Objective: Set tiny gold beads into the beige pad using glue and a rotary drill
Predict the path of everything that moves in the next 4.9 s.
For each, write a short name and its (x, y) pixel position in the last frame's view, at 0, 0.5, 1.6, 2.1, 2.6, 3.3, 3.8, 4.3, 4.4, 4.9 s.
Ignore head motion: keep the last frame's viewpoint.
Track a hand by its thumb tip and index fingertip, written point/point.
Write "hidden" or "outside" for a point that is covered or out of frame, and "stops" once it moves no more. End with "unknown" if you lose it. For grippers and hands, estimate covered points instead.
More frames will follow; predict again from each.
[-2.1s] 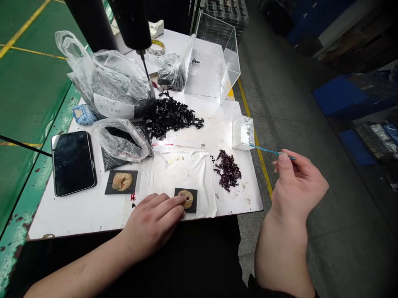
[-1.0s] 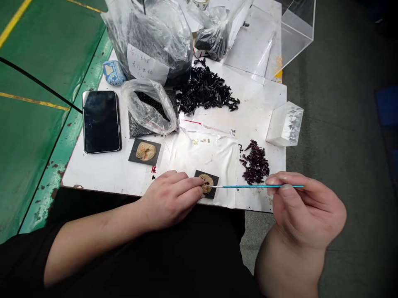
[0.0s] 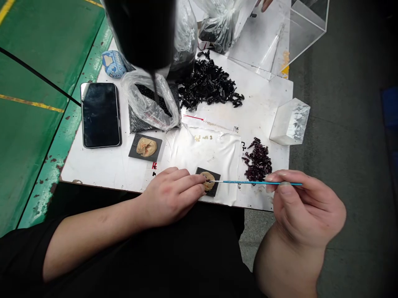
thin blue glue brush: (256, 182) (260, 184) (326, 144) (312, 151) stops
small black plastic piece: hidden hidden hidden hidden (235, 99) (231, 148) (221, 174) (208, 182) stops
right hand: (276, 182)/(285, 175) (279, 183)/(289, 177) (340, 154)/(337, 149) (303, 153)/(325, 141) (243, 103)/(236, 102) (235, 152)/(227, 142) (225, 178)/(219, 171) (218, 185)/(213, 184) stops

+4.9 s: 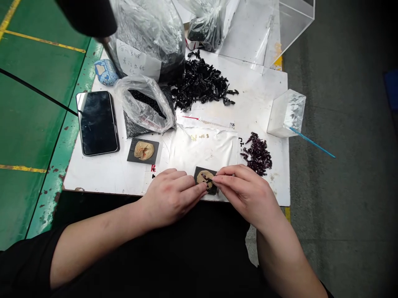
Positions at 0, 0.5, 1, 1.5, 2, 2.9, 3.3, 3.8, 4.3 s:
left hand: (203, 192)/(206, 186) (202, 192)/(204, 187) (201, 192)/(205, 187) (201, 192)/(204, 187) (202, 192)/(205, 186) (202, 192)/(205, 186) (202, 192)/(205, 186) (200, 192)/(202, 188) (196, 187)/(192, 189)
right hand: (219, 184)/(210, 181) (218, 142)/(213, 143) (212, 137)/(210, 142) (216, 139)/(212, 141) (219, 184)/(213, 182) (220, 189)/(209, 184) (220, 188)/(209, 183) unknown

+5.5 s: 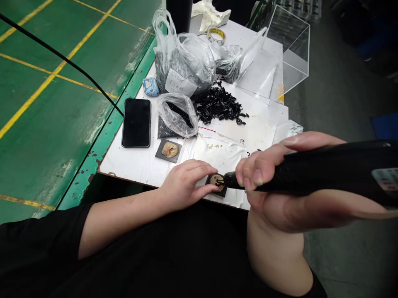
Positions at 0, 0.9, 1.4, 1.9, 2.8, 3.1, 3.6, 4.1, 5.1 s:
black rotary drill: (323, 172) (313, 197) (312, 201) (312, 205) outside stops
small black plastic piece: (219, 182) hidden hidden hidden (218, 173) (236, 133) (267, 63) stops
small dark red plastic piece: hidden hidden hidden hidden hidden hidden (256, 164) (255, 162) (222, 181)
left hand: (220, 189)/(218, 175) (216, 192)/(221, 188) (213, 192)/(219, 186) (213, 192)/(219, 187) (210, 175)/(222, 164) (193, 116)/(190, 115) (187, 112)/(179, 119) (185, 118)/(179, 122) (211, 183)/(220, 179)

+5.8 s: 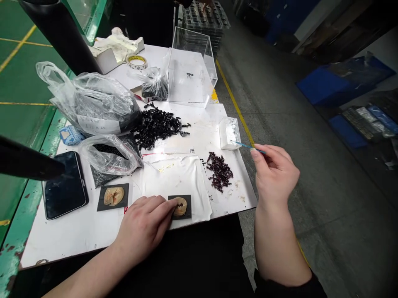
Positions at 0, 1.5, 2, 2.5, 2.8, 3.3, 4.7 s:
thin blue glue brush: (249, 147) (214, 194) (209, 193) (210, 196) (231, 188) (252, 143) (246, 153)
right hand: (253, 150)/(255, 145) (223, 187)/(228, 180) (218, 188)/(221, 180) (218, 194)/(222, 188) (241, 187)/(248, 184) (259, 149)/(259, 144) (189, 130)/(184, 127)

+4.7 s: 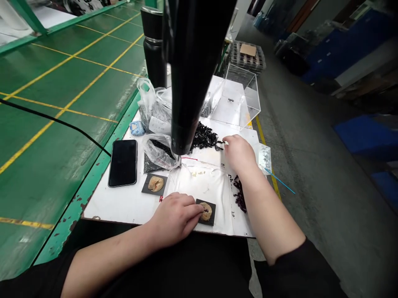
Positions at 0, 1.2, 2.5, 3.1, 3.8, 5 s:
small black plastic piece: (222, 143) (219, 204) (207, 212) stops
left hand: (200, 212)/(204, 212) (200, 212)/(203, 212) (204, 223)/(206, 218) stops
right hand: (225, 146)/(220, 142) (223, 205)/(222, 205) (215, 214)/(210, 212) (220, 197)/(215, 195) (208, 172)/(207, 175) (207, 177)/(206, 179)

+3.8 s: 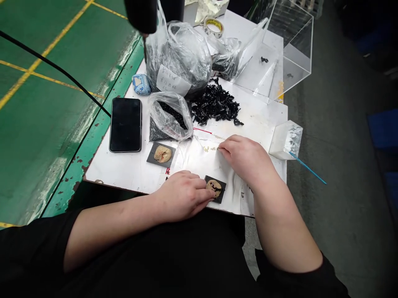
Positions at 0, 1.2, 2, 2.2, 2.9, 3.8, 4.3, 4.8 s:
black rotary drill: (141, 13) (141, 13) (141, 13) (141, 13) (141, 13) (141, 13) (141, 13) outside
left hand: (213, 199)/(213, 195) (213, 199)/(213, 196) (213, 199)/(214, 195) (213, 199)/(213, 195) (214, 199)/(215, 195) (214, 199)/(214, 195) (212, 197)/(216, 195) (213, 189)/(208, 187)
right hand: (223, 148)/(219, 151) (221, 153)/(218, 155) (225, 154)/(222, 155) (227, 154)/(222, 155) (230, 185)/(226, 184) (226, 198)/(217, 192) (270, 113)/(272, 96) unknown

